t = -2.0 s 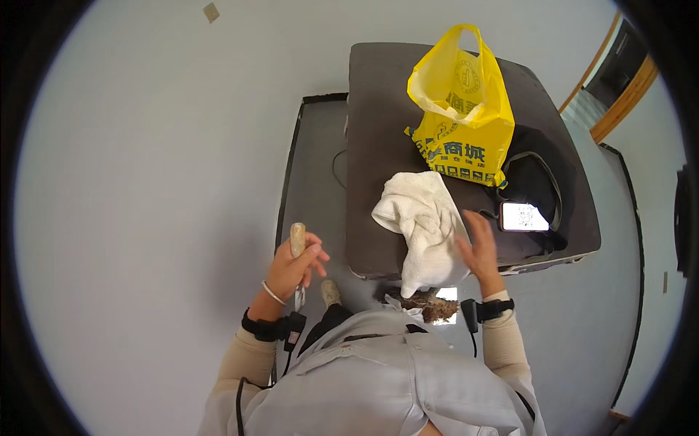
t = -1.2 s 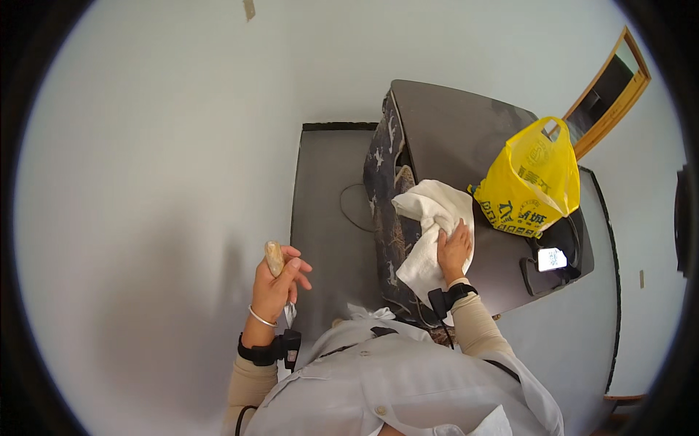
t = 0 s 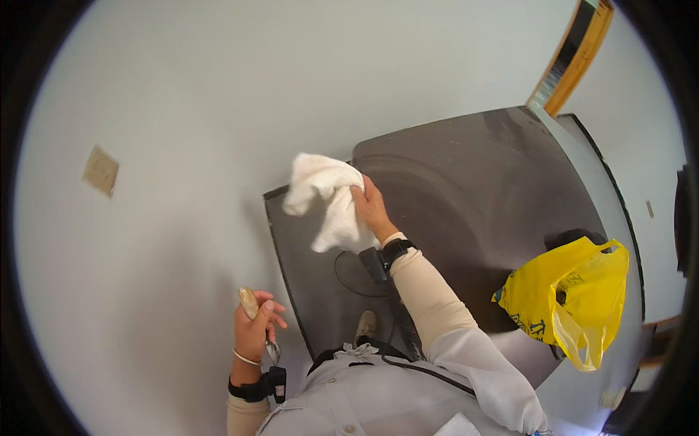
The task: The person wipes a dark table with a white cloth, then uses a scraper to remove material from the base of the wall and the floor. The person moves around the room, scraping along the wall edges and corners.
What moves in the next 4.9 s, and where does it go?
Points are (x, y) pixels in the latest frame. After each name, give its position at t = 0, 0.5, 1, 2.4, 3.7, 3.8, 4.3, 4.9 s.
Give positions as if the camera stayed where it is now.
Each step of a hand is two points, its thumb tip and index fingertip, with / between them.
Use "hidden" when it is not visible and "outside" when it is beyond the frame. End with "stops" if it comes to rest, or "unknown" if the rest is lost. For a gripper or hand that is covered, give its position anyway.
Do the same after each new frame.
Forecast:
white cloth: (330, 197) (514, 238) (385, 153) (394, 152) (528, 373) (549, 367) (555, 431) (524, 329)
scraper with wooden handle: (256, 315) (285, 223) (271, 221) (267, 218) (320, 194) (324, 190) (335, 200) (297, 218)
left hand: (269, 301)/(269, 298) (305, 213)/(306, 211) (288, 212)/(288, 212) (283, 214)/(281, 214) (351, 191)/(351, 189) (357, 190)/(356, 187) (369, 203)/(369, 199) (322, 218)/(324, 215)
right hand: (354, 187)/(355, 175) (518, 246)/(530, 246) (398, 170)/(402, 156) (412, 142)/(412, 131) (509, 385)/(524, 364) (530, 399)/(546, 384) outside (467, 420)/(485, 407)

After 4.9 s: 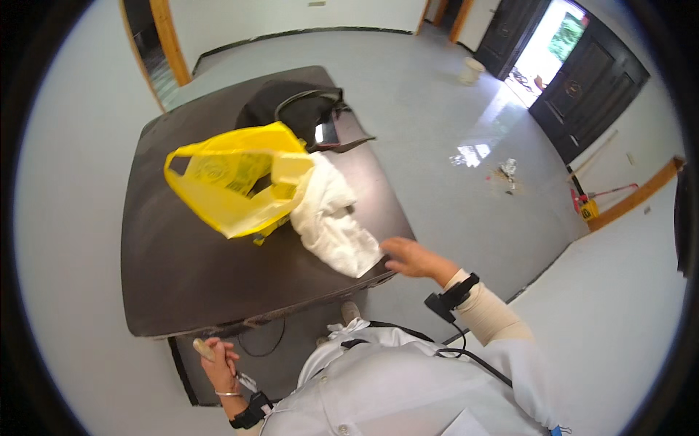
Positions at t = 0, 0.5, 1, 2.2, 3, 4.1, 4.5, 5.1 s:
scraper with wooden handle: (216, 358) (244, 317) (352, 253) (419, 337) (494, 298) (493, 324) (474, 335) (477, 338)
left hand: (217, 342)/(217, 340) (257, 304)/(252, 300) (359, 257)/(358, 246) (422, 334)/(420, 338) (508, 299)/(501, 309) (520, 298)/(517, 301) (525, 296)/(523, 297) (536, 305)/(533, 307)
right hand: (389, 263)/(382, 247) (426, 272)/(418, 261) (490, 280)/(487, 276) (426, 227)/(423, 230) (491, 289)/(482, 299) (493, 320)/(493, 324) (472, 332)/(473, 337) (475, 335)/(475, 339)

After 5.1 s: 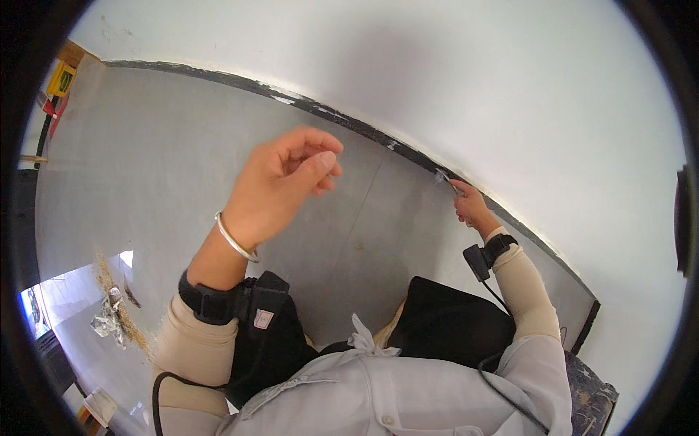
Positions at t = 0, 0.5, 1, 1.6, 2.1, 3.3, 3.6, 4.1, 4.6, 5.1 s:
scraper with wooden handle: (451, 184) (446, 184) (448, 185) (438, 182) (454, 190) (452, 193) (437, 185) (432, 180) (413, 168) (396, 161)
left hand: (327, 153)/(335, 149) (336, 146)/(345, 144) (324, 143)/(334, 142) (334, 132)/(347, 134) (325, 145)/(337, 146) (353, 154)/(360, 155) (350, 155)/(357, 154) (335, 150)/(342, 151) (328, 149)/(336, 150) (306, 152)/(315, 149)
right hand: (459, 200)/(451, 183) (452, 200)/(446, 182) (450, 196)/(443, 179) (452, 191)/(446, 182) (453, 202)/(454, 188) (454, 198)/(450, 185) (439, 189)/(435, 177) (432, 183)/(427, 171) (413, 171)/(410, 160) (397, 163)/(395, 153)

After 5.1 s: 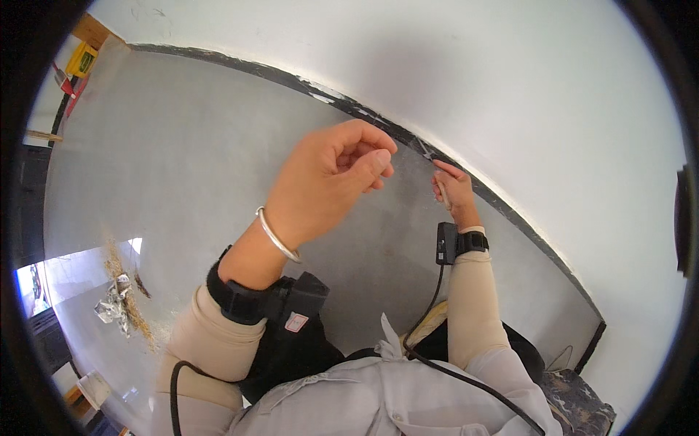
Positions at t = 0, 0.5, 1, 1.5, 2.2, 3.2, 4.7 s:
scraper with wooden handle: (437, 171) (442, 174) (454, 178) (433, 164) (429, 161) (412, 157) (404, 139)
left hand: (386, 153)/(392, 151) (388, 150)/(393, 149) (398, 158)/(403, 156) (384, 161)/(389, 157) (370, 147)/(377, 145) (328, 129)/(336, 129) (316, 126)/(327, 125)
right hand: (439, 173)/(436, 163) (444, 175)/(441, 165) (455, 179)/(451, 168) (435, 166)/(431, 157) (427, 161)/(424, 150) (408, 151)/(406, 140) (402, 135)/(399, 128)

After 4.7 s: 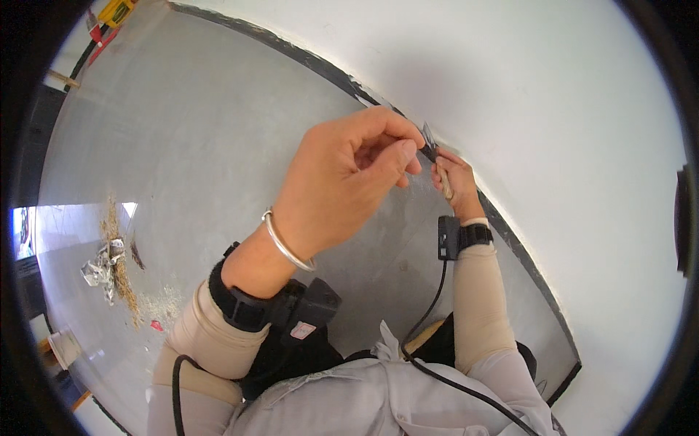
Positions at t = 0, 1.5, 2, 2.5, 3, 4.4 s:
scraper with wooden handle: (438, 160) (435, 161) (425, 153) (418, 162) (414, 170) (428, 180)
right hand: (438, 157)/(434, 148) (437, 159)/(433, 150) (423, 149)/(421, 139) (418, 151)/(417, 144) (414, 154)/(415, 147) (426, 162)/(427, 154)

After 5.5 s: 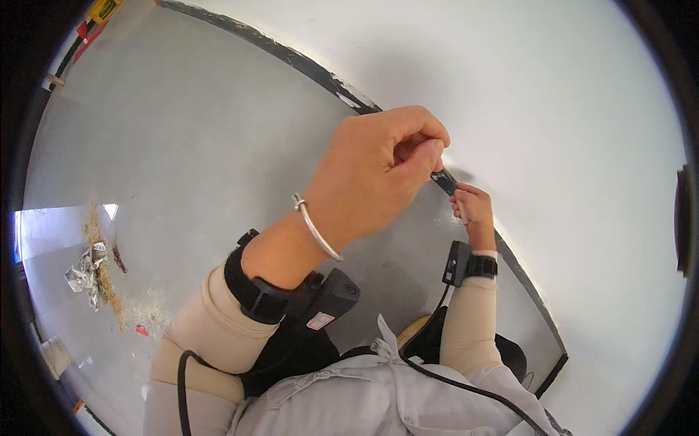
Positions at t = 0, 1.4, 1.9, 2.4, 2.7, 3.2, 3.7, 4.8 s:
scraper with wooden handle: (459, 196) (447, 197) (480, 220) (478, 221) (451, 192) (408, 153) (393, 139) (385, 133)
left hand: (436, 147)/(440, 148) (428, 142)/(433, 144) (403, 117)/(408, 120) (360, 94)/(369, 98) (291, 64)/(301, 66) (280, 92)/(289, 91) (223, 103)/(233, 101) (243, 97)/(252, 97)
right hand: (455, 193)/(452, 185) (443, 199)/(443, 194) (481, 218)/(479, 214) (480, 219)/(479, 216) (452, 196)/(453, 187) (405, 153)/(407, 136) (393, 141)/(392, 126) (383, 128)/(384, 115)

